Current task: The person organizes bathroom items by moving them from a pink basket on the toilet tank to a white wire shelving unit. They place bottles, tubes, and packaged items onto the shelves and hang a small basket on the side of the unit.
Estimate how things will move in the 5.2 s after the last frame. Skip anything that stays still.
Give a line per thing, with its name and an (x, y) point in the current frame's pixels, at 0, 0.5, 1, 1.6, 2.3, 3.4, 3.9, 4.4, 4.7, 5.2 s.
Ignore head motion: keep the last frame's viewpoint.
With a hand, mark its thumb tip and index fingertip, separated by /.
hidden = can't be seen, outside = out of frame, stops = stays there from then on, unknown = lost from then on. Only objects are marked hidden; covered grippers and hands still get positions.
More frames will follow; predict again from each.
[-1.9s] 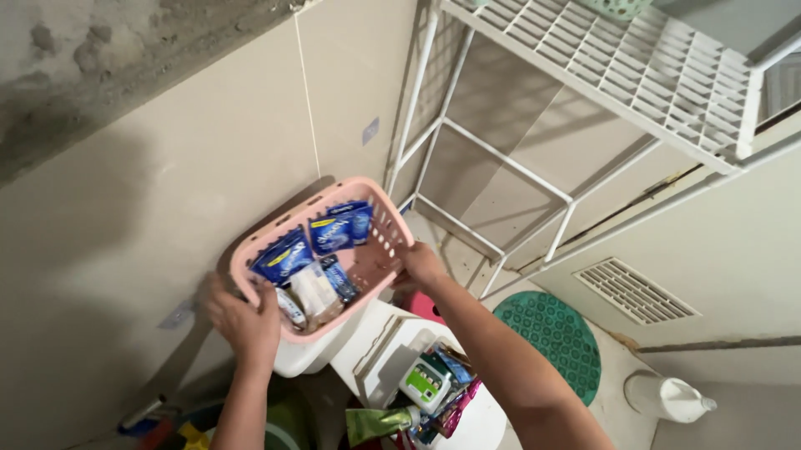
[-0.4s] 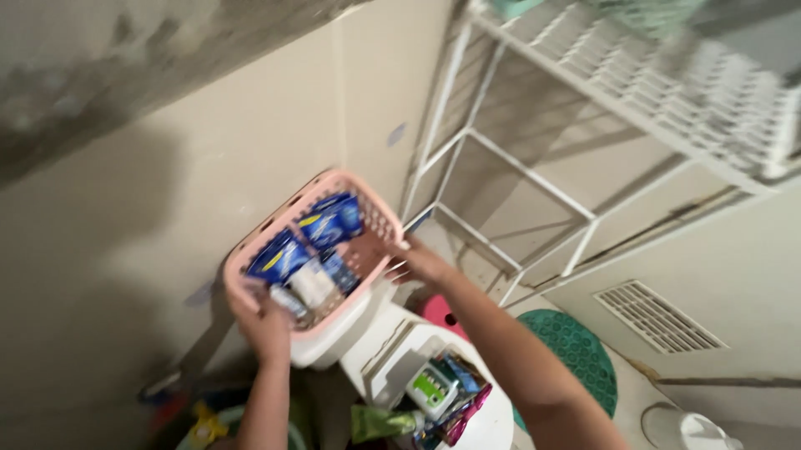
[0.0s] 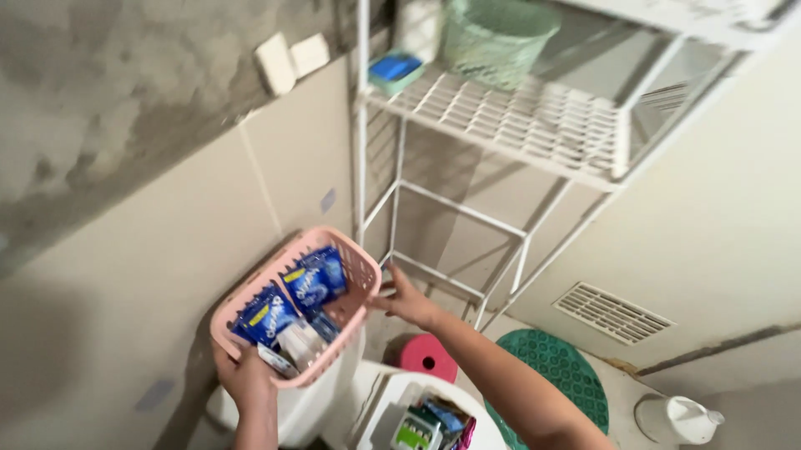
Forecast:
pink plastic basket with sachets: (297, 307) (422, 219) (517, 149) (559, 99) hidden hidden (575, 93) stops
white jar with green lid: (416, 431) (416, 431) (416, 431) (416, 431) (416, 431) (454, 402) (463, 317) (503, 169) (553, 14) outside
left hand: (251, 339)/(229, 321) (360, 224)/(353, 192) (416, 141)/(405, 116) (340, 186)/(335, 169) (399, 300)/(403, 287) (455, 428)/(427, 376) (438, 307)/(451, 301) (459, 152)/(492, 159) (474, 7)/(501, 10) outside
right hand: (369, 304)/(380, 267) (485, 269)/(494, 235) (562, 202)/(574, 198) (568, 145)/(583, 135) unknown

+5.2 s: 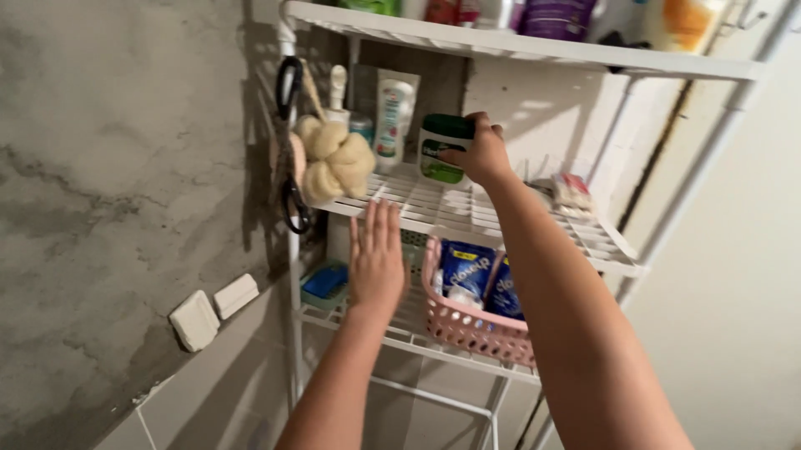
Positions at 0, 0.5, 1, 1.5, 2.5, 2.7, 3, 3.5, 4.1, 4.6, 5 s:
green lotion tube: outside outside outside outside outside outside outside outside (539, 392) (491, 296) (494, 164)
left hand: (397, 249)/(391, 205) (385, 244)/(399, 209) (400, 259)/(395, 215) outside/(399, 449) outside outside outside outside (437, 433)/(473, 408) (433, 336)/(426, 317) (259, 204)/(233, 181)
right hand: (444, 159)/(471, 119) (452, 160)/(465, 125) (470, 158)/(473, 122) (416, 425)/(421, 383) outside outside outside outside/(560, 447) (557, 373)/(532, 353) (471, 359)/(461, 320) (497, 162)/(495, 180)

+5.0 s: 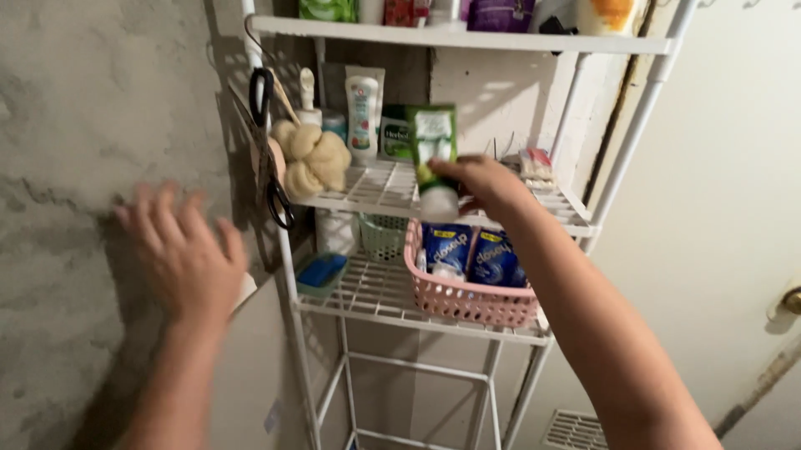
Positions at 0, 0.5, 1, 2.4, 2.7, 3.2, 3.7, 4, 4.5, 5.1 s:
green lotion tube: (436, 160) (404, 95) (401, 95) hidden hidden hidden (552, 231) stops
left hand: (220, 220)/(193, 201) (195, 204)/(166, 157) (203, 201)/(171, 150) outside outside outside outside (492, 447)/outside outside/(495, 421) (488, 400)/(468, 363)
right hand: (432, 161)/(437, 175) (402, 126)/(424, 113) (402, 127)/(431, 107) outside outside outside outside outside outside outside/(475, 447)

